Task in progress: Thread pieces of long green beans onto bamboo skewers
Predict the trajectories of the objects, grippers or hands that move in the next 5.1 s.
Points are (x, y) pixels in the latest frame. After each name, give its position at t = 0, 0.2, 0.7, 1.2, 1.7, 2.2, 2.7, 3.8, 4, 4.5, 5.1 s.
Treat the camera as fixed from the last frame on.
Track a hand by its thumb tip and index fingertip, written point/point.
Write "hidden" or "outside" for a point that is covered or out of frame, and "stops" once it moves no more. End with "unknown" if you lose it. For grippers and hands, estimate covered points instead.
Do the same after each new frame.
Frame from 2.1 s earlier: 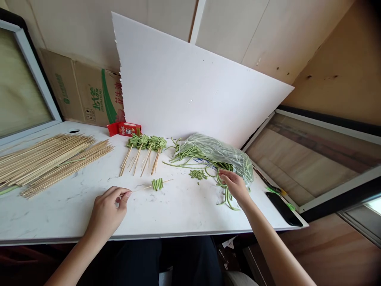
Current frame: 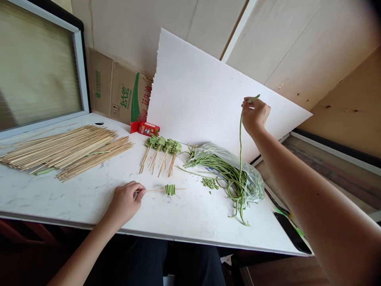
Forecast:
bamboo skewer with bean pieces: (168, 190) (168, 190) (162, 188) (157, 188) (160, 187) stops
long green bean: (240, 151) (243, 131) (269, 77) (255, 108) (221, 167) (211, 196) (200, 200) (186, 193) (185, 193) (181, 192) (181, 192)
left hand: (144, 190)/(145, 193) (144, 190)/(145, 194) (138, 188)/(139, 192) (132, 185)/(135, 185) (157, 193)/(161, 191) (221, 223)/(226, 202) (208, 219)/(208, 221) (200, 218)/(200, 220) (200, 219)/(199, 219) (201, 219)/(204, 217) (198, 220)/(201, 226)
right hand: (247, 101)/(245, 100) (259, 84)/(257, 83) (322, 35)/(309, 46) (311, 63)/(298, 70) (249, 153)/(240, 152) (211, 209)/(204, 206) (222, 207)/(219, 210) (217, 216)/(214, 212) (216, 214)/(213, 212) (208, 215)/(206, 216) (205, 220)/(205, 225)

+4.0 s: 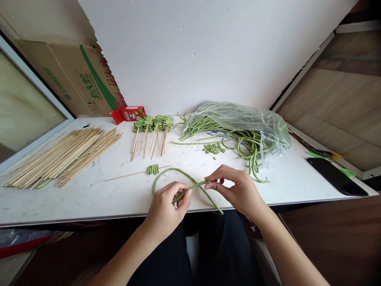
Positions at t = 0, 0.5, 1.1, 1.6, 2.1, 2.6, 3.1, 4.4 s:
long green bean: (167, 170) (162, 170) (162, 170) (161, 170) (159, 171) (160, 170) (163, 169) (169, 167)
green bean tip: hidden hidden hidden (214, 176) (218, 145) hidden hidden hidden
left hand: (190, 192)/(191, 192) (190, 193)/(196, 189) (188, 194)/(192, 200) (185, 190)/(188, 194) (190, 192)/(195, 189) (188, 188)/(188, 182) (187, 188)/(188, 186) (186, 187)/(190, 185)
right hand: (206, 184)/(204, 183) (201, 186)/(197, 189) (196, 192)/(194, 199) (212, 176)/(211, 178) (218, 147)/(219, 146) (208, 163)/(204, 160) (192, 184)/(189, 180) (201, 170)/(201, 170)

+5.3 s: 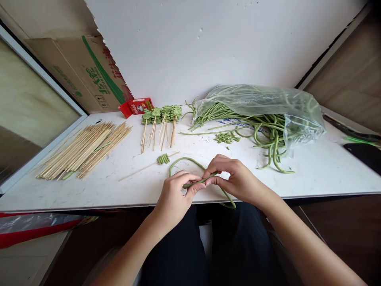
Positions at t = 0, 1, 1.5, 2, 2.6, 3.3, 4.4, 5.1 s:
long green bean: (182, 158) (185, 158) (186, 157) (188, 160) (189, 160) (194, 161) (190, 167) (199, 169)
short green bean piece: hidden (225, 150) (222, 159) stops
short green bean piece: hidden hidden hidden hidden (209, 180) (230, 159) hidden (226, 159)
left hand: (204, 184)/(204, 183) (205, 183)/(207, 187) (201, 183)/(208, 177) (202, 182)/(201, 178) (200, 184)/(202, 194) (204, 184)/(207, 185) (201, 182)/(202, 186) (204, 185)/(205, 185)
right hand: (205, 180)/(203, 181) (224, 151)/(221, 149) (225, 150)/(221, 156) (209, 177)/(207, 175) (202, 183)/(203, 191) (233, 144)/(224, 155) (203, 178)/(201, 181) (228, 148)/(226, 153)

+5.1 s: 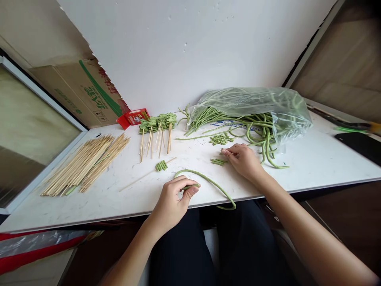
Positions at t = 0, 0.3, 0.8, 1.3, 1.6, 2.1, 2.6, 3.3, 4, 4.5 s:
long green bean: (193, 172) (195, 172) (202, 181) (198, 181) (191, 179) (202, 181) (205, 181) (201, 186) (197, 190) (209, 187)
short green bean piece: (224, 153) (221, 160) stops
short green bean piece: hidden hidden hidden hidden (203, 181) (212, 161) (221, 158) stops
left hand: (198, 187)/(201, 187) (197, 186)/(201, 184) (196, 184)/(195, 176) (195, 184)/(197, 181) (200, 188)/(201, 191) (195, 185)/(198, 188) (197, 186)/(202, 182) (199, 189)/(196, 170) (197, 188)/(199, 194) (194, 187)/(199, 192)
right hand: (221, 149)/(221, 154) (228, 144)/(221, 155) (198, 190)/(190, 176) (198, 186)/(197, 181) (198, 183)/(197, 188) (210, 164)/(209, 163) (229, 144)/(221, 154) (202, 192)/(198, 186) (198, 184)/(198, 191) (204, 180)/(204, 181)

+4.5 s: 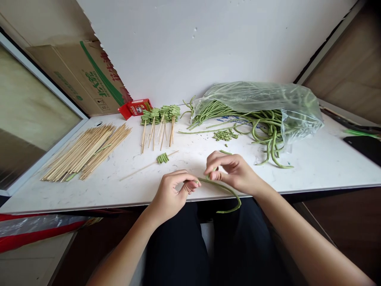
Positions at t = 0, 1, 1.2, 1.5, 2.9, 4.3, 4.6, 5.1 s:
long green bean: (211, 182) (212, 190) (212, 191) (206, 193) (191, 211) (201, 187) (195, 174) (175, 205)
short green bean piece: (213, 171) (229, 151) (229, 151) (229, 151) (229, 151) hidden hidden hidden
short green bean piece: hidden hidden hidden hidden hidden (204, 182) (225, 149) (225, 150)
left hand: (197, 181)/(201, 186) (189, 172)/(196, 159) (190, 171)/(191, 160) (196, 176)/(194, 164) (197, 177)/(202, 174) (202, 184)/(203, 198) (194, 174)/(202, 177) (199, 179)/(204, 169)
right hand: (208, 174)/(207, 175) (229, 143)/(225, 147) (212, 168)/(208, 154) (200, 175)/(195, 173) (230, 143)/(228, 151) (204, 183)/(205, 187) (222, 147)/(224, 150) (227, 143)/(225, 151)

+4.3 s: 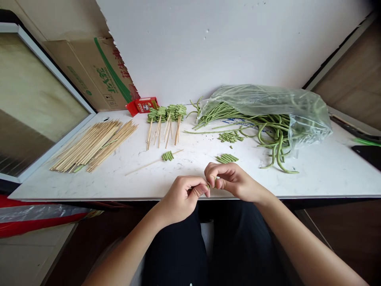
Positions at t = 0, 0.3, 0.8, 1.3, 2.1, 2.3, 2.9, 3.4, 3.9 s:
long green bean: (207, 186) (202, 173) (180, 202) (192, 185) (195, 192) (211, 196) (191, 186) (154, 186) (152, 179)
short green bean piece: (217, 179) (233, 150) (234, 151) (234, 151) (234, 151) (234, 151) (234, 151) (234, 151) hidden
left hand: (209, 183)/(208, 197) (201, 173)/(208, 176) (205, 178)/(210, 168) (208, 179)/(206, 174) (215, 193)/(213, 199) (220, 199)/(214, 201) (210, 182)/(210, 190) (202, 182)/(207, 185) (195, 172)/(198, 173)
right hand: (212, 182)/(211, 186) (229, 148)/(229, 152) (234, 144)/(230, 153) (210, 174)/(207, 172) (211, 190)/(215, 194) (215, 193)/(217, 196) (209, 187)/(208, 184) (208, 181)/(207, 185) (228, 150)/(228, 150)

